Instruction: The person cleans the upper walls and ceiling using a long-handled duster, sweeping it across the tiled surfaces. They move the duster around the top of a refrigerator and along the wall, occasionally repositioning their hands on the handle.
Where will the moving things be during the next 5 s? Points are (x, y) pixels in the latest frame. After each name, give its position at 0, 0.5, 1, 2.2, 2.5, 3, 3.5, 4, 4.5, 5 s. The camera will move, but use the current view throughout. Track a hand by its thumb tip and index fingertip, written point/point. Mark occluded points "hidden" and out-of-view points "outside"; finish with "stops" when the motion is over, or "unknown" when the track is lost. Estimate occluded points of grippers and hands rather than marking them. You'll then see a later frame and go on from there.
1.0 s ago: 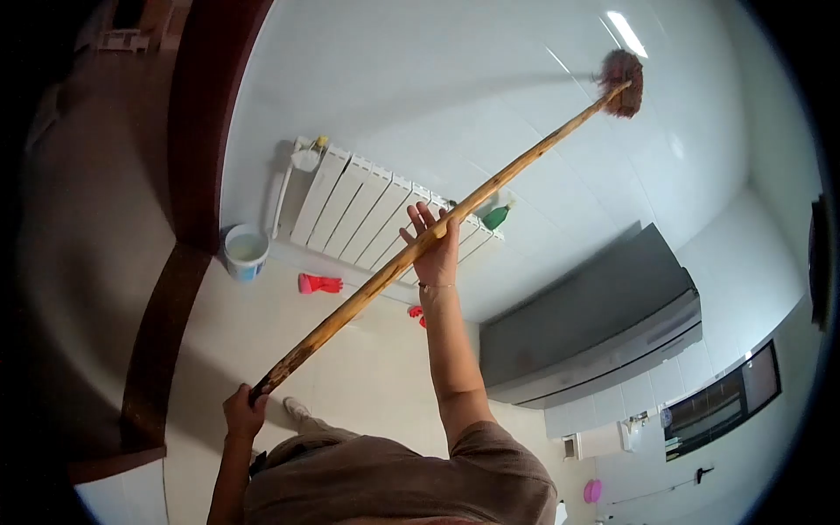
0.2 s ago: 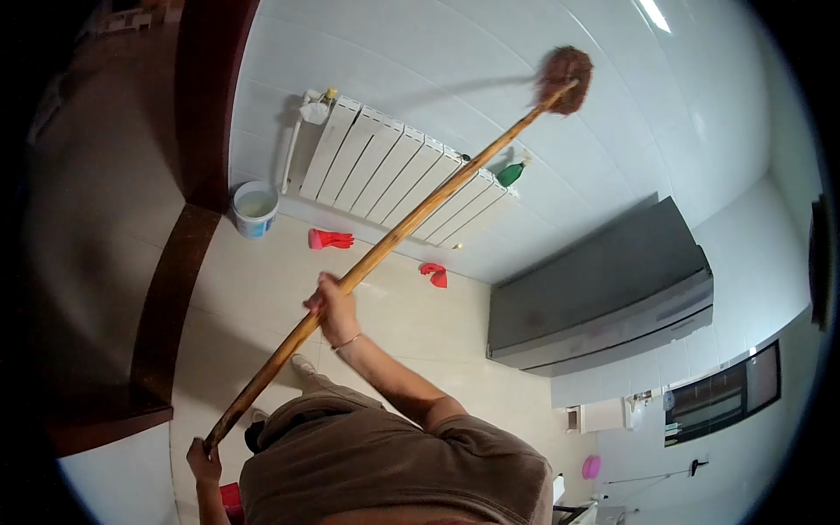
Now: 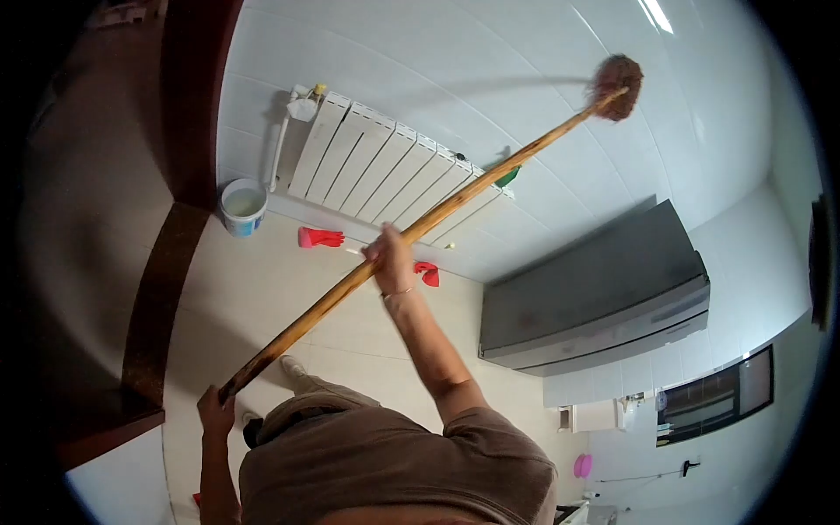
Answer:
long wooden-handled mop duster: (425, 223) (408, 253) (324, 279) (351, 189) (313, 246) (335, 272) (350, 193) (289, 259) (287, 292) (313, 120)
left hand: (233, 385)/(224, 386) (219, 419)/(209, 418) outside (241, 436)/(230, 435) (224, 510)/(224, 517) (243, 515)/(243, 519) (236, 411)/(231, 417) (241, 520)/(237, 524) outside (239, 417)/(233, 418)
right hand: (398, 214)/(397, 228) (349, 270)/(349, 261) (231, 390)/(229, 380) (280, 243)/(282, 234) (228, 374)/(226, 369) (256, 387)/(257, 388) (310, 224)/(312, 218) (228, 388)/(230, 382) (232, 430)/(234, 432) (237, 221)/(235, 228)

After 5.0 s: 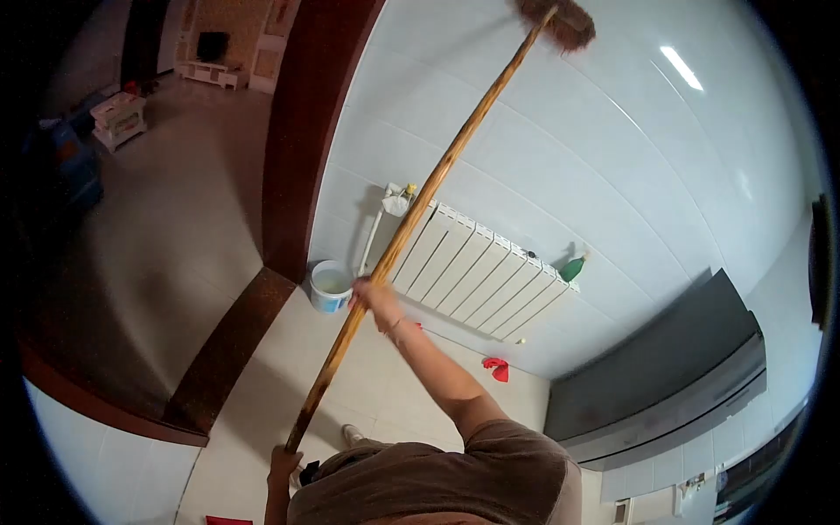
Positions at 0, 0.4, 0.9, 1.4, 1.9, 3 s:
long wooden-handled mop duster: (415, 215) (377, 254) (331, 356) (336, 279) (316, 241) (324, 177)
left hand: (299, 454)/(292, 455) (268, 493)/(262, 493) outside (279, 518)/(271, 518) (276, 496)/(269, 498) (281, 463)/(275, 466)
right hand: (354, 281)/(352, 286) (308, 343)/(306, 337) (271, 449)/(273, 453) (285, 361)/(286, 364) (272, 315)/(273, 316) (273, 270)/(277, 277)

